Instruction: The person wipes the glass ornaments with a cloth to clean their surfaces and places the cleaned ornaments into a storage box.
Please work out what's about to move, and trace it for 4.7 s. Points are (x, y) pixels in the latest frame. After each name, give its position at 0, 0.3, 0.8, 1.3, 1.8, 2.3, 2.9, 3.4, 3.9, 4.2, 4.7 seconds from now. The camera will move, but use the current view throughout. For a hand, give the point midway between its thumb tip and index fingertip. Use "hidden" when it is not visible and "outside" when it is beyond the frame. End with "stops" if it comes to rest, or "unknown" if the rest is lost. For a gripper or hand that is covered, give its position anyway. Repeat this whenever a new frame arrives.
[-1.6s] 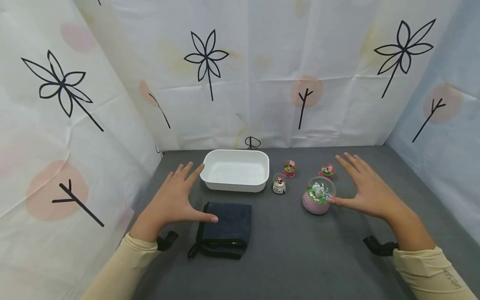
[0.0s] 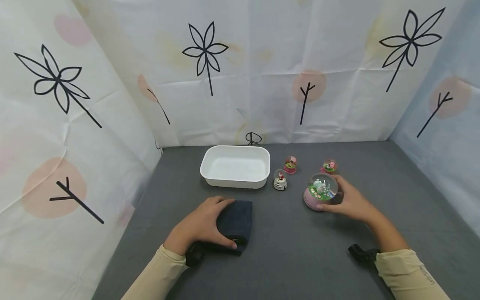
dark blue cloth: (230, 223) (230, 223) (232, 223) (233, 223) (234, 222) (233, 217) (233, 195) (252, 186) (244, 181) (243, 174) (238, 171)
large snow globe with pink base: (321, 192) (321, 191) (321, 191) (321, 191) (321, 192) (322, 190) (317, 181) (288, 191) (272, 179) (268, 167) (263, 168)
left hand: (234, 222) (234, 224) (234, 226) (234, 225) (233, 223) (233, 216) (236, 195) (256, 188) (260, 179) (258, 170) (255, 169)
right hand: (322, 191) (322, 193) (321, 195) (321, 199) (320, 199) (321, 198) (317, 189) (292, 197) (277, 181) (276, 168) (272, 170)

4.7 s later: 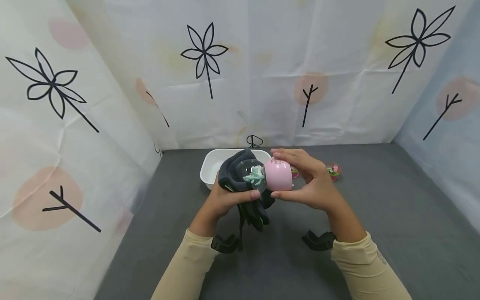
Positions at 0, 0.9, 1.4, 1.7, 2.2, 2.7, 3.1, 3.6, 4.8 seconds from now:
dark blue cloth: (239, 180) (234, 180) (229, 180) (228, 179) (231, 184) (228, 183) stops
large snow globe with pink base: (265, 175) (264, 174) (258, 176) (254, 177) (265, 181) (260, 180) (258, 180) (255, 181) (260, 183)
left hand: (257, 175) (255, 178) (250, 175) (247, 173) (255, 181) (253, 181) (249, 178) stops
right hand: (275, 177) (273, 167) (269, 176) (268, 179) (274, 169) (270, 174) (270, 182) (263, 190) (268, 180)

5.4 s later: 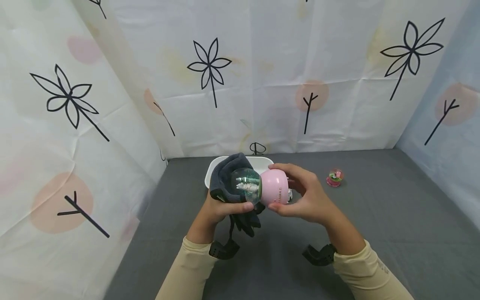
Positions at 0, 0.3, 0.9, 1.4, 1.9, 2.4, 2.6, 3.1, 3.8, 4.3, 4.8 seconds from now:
dark blue cloth: (229, 187) (229, 188) (236, 190) (239, 190) (242, 189) (241, 190) (241, 191) (243, 191) (244, 190) (243, 194) (239, 192)
large snow globe with pink base: (260, 186) (259, 187) (267, 187) (270, 185) (273, 188) (280, 188) (285, 184) (287, 177) (281, 182) (274, 184) (267, 183)
left hand: (248, 184) (248, 182) (256, 183) (257, 181) (259, 181) (253, 183) (253, 185) (254, 186) (261, 185) (262, 187) (256, 184)
right hand: (269, 189) (268, 192) (272, 191) (271, 187) (270, 192) (272, 192) (277, 186) (285, 173) (281, 179) (274, 180) (273, 174)

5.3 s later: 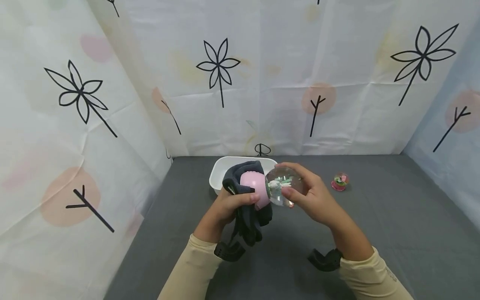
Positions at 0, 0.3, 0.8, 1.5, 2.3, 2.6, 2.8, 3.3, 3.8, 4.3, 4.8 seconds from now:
right hand: (277, 180) (274, 186) (273, 191) (278, 178) (277, 182) (276, 186) (275, 188) (274, 193) (278, 179) (275, 185) (275, 189)

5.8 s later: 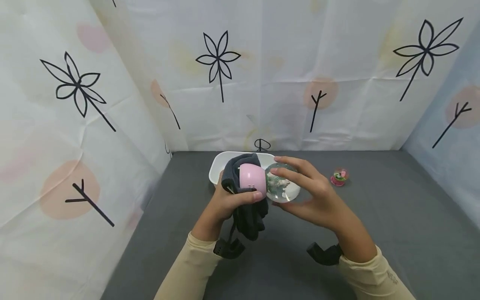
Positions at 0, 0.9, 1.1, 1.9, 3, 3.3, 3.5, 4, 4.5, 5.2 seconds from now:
dark blue cloth: (239, 189) (241, 187) (239, 187) (231, 178) (225, 177) (225, 178) stops
large snow globe with pink base: (269, 182) (272, 181) (272, 181) (286, 161) (266, 158) (262, 161) (262, 162) stops
left hand: (260, 179) (259, 178) (257, 175) (241, 168) (233, 170) stops
right hand: (272, 189) (274, 184) (273, 185) (295, 166) (268, 154) (262, 156) (262, 156) (259, 159) (263, 156) (285, 177)

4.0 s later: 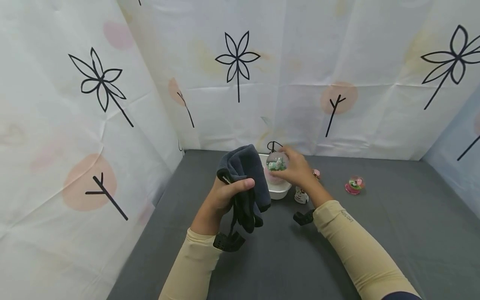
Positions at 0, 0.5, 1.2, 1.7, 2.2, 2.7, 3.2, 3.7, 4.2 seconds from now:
dark blue cloth: (245, 181) (246, 182) (246, 182) (247, 182) (247, 182) (247, 183) (252, 185) (255, 187) (254, 189)
small snow globe with white base: (301, 194) (301, 194) (301, 194) (302, 194) (302, 193) (307, 189) (310, 179) (294, 182) (286, 188)
left hand: (253, 174) (254, 174) (255, 173) (256, 175) (256, 175) (257, 175) (260, 177) (266, 180) (269, 180)
right hand: (273, 162) (278, 159) (300, 181) (301, 188) (300, 192) (304, 186) (310, 176) (294, 187) (283, 193)

